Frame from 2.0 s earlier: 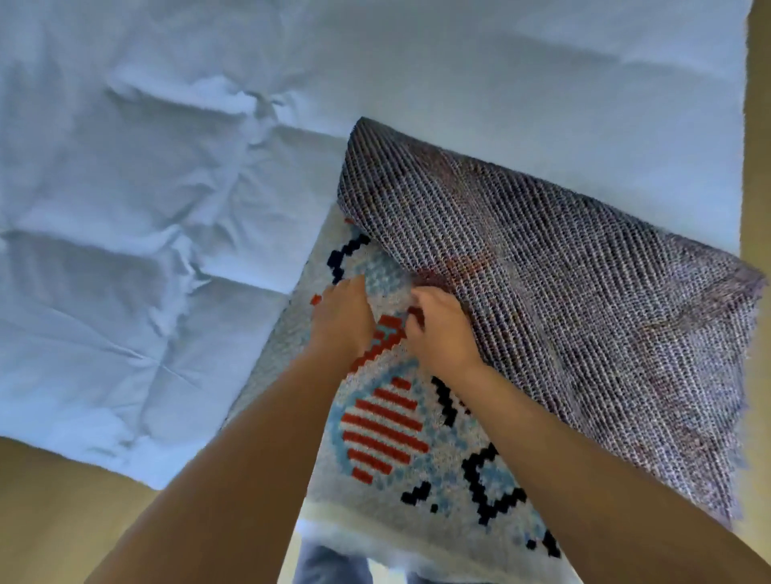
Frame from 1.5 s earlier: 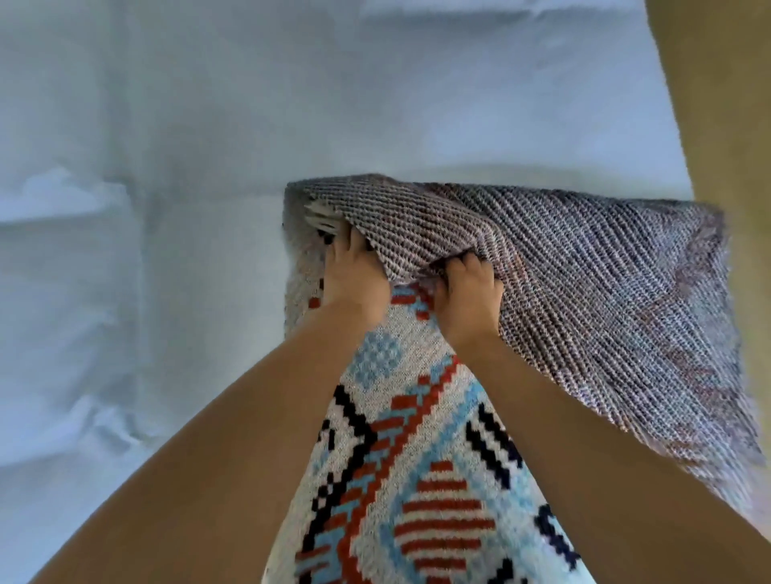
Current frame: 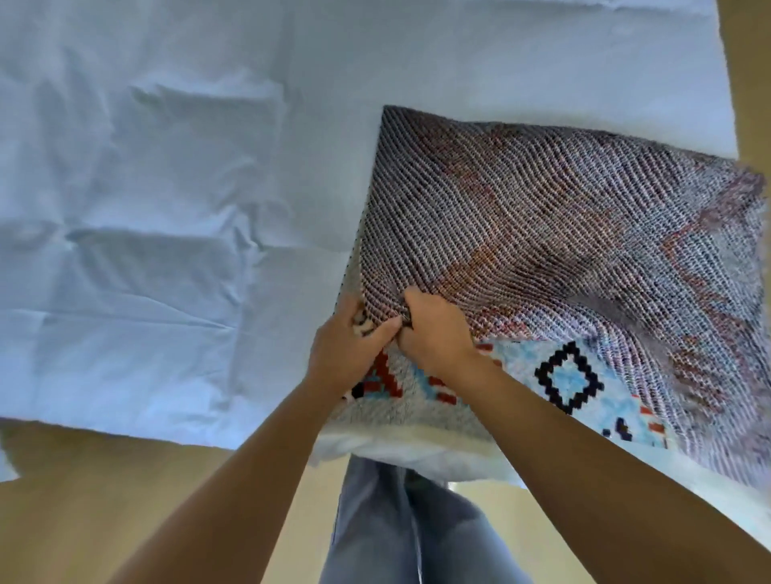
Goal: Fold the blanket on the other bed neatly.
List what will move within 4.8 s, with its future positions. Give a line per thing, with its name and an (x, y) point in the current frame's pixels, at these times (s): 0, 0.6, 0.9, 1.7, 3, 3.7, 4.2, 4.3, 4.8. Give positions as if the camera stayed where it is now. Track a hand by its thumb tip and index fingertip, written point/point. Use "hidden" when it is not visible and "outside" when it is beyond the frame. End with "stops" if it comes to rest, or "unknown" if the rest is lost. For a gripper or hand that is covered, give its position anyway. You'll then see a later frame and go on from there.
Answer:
patterned knit blanket with tassels: (548, 283) (538, 289) (531, 293) (525, 294) (534, 298) (520, 299) (518, 286) (521, 292) (525, 286)
left hand: (399, 312)/(383, 307) (325, 327)/(344, 348) (306, 386)/(308, 389) (281, 414)/(265, 451) (318, 291)/(318, 286) (393, 197)/(380, 223) (364, 186)/(347, 184) (374, 211)/(347, 187) (366, 363)/(337, 325)
right hand: (395, 322)/(404, 308) (390, 382)/(407, 356) (371, 385)/(376, 386) (377, 452)/(381, 432) (345, 425)/(357, 377) (379, 273)/(391, 239) (386, 246)/(398, 212) (387, 251)/(401, 217) (450, 398)/(470, 368)

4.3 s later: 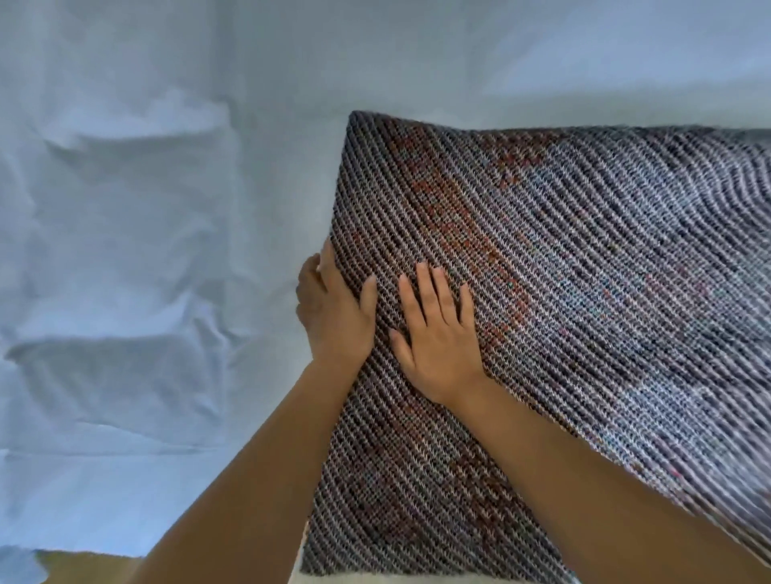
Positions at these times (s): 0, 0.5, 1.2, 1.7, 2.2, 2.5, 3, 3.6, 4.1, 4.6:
patterned knit blanket with tassels: (572, 337) (594, 378) (639, 378) (677, 398) (712, 395) (755, 392) outside (554, 394) (492, 390) (477, 418)
left hand: (367, 276)/(328, 246) (383, 478)/(341, 429) (676, 549)/(682, 501) outside/(640, 574) outside outside outside (446, 370)/(443, 377) (371, 461)/(368, 444) (342, 484)/(337, 491)
right hand: (392, 328)/(404, 276) (496, 525)/(518, 472) outside outside outside outside outside (436, 532)/(455, 529) (341, 555)/(352, 540) (338, 575)/(337, 563)

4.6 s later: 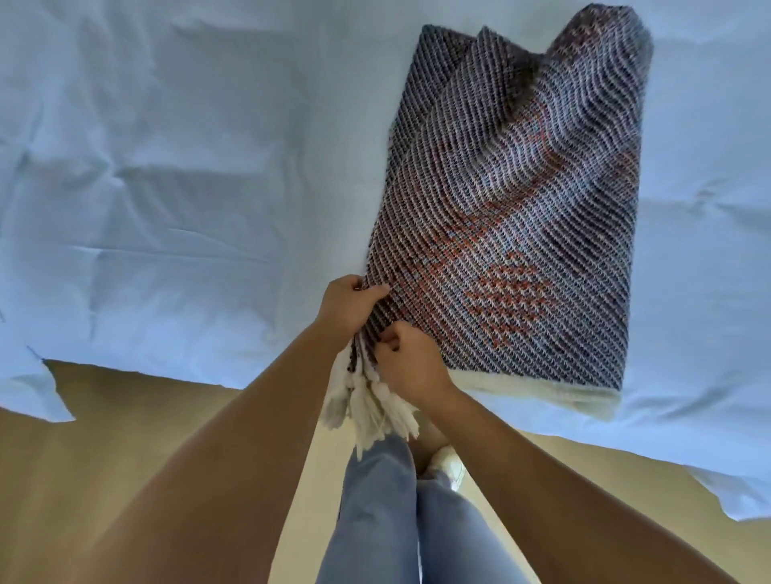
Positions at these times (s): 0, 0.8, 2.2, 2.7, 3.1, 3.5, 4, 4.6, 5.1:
patterned knit blanket with tassels: (506, 217) (511, 186) (508, 171) (506, 191) (502, 206) (509, 198) (510, 178) (497, 187) (521, 206)
left hand: (389, 283)/(382, 293) (490, 59)/(482, 74) (496, 126)/(478, 94) (472, 215)/(446, 178) (418, 321)/(384, 291) (439, 302)/(416, 266) (512, 127)/(500, 92) (461, 99)/(448, 78) (452, 65)/(445, 37)
right hand: (381, 342)/(378, 342) (456, 123)/(465, 118) (509, 156)/(532, 124) (502, 234)/(534, 201) (545, 346)/(580, 328) (531, 299)/(555, 261) (541, 140)/(551, 108) (540, 99)/(556, 90) (628, 98)/(628, 72)

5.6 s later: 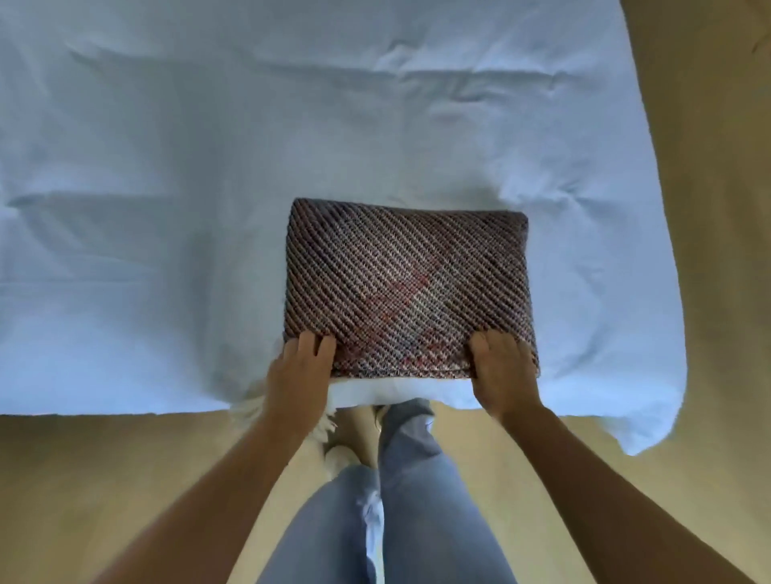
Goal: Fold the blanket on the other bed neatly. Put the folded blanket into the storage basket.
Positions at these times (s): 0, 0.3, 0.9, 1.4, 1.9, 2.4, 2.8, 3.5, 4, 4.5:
patterned knit blanket with tassels: (410, 293) (410, 287) (409, 285) (411, 285) (410, 291) (604, 487) outside hidden hidden outside
left hand: (312, 389)/(322, 350) (374, 314)/(363, 280) (379, 243)/(342, 208) (357, 328)/(319, 310) (353, 275)/(314, 270) (554, 424)/(533, 387) outside unknown
right hand: (490, 373)/(480, 354) (449, 316)/(455, 297) (434, 256)/(456, 219) (432, 332)/(454, 301) (473, 296)/(496, 288) (713, 538)/(756, 544) outside unknown

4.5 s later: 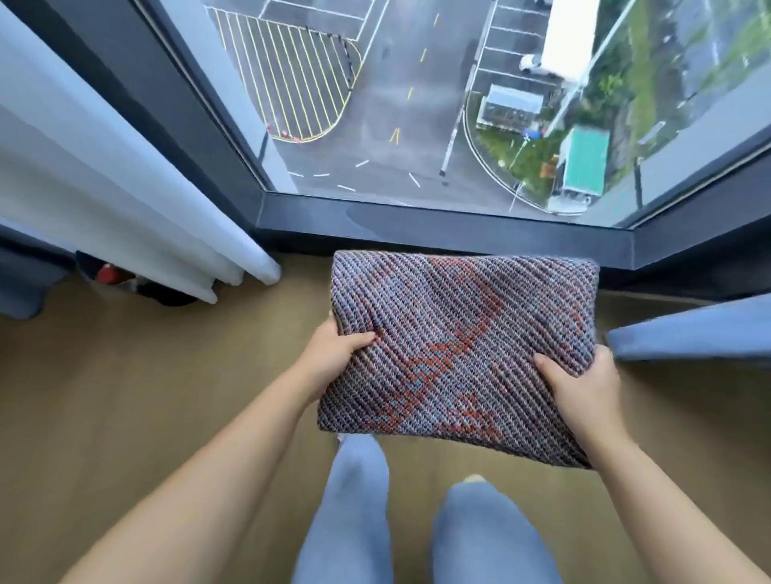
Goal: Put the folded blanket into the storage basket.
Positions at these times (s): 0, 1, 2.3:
patterned knit blanket with tassels: (460, 349) (398, 328) (395, 323)
left hand: (375, 330)/(364, 311) (358, 318)/(342, 308) (374, 361)/(356, 320)
right hand: (538, 352)/(569, 343) (433, 342)/(448, 336) (402, 368)/(425, 329)

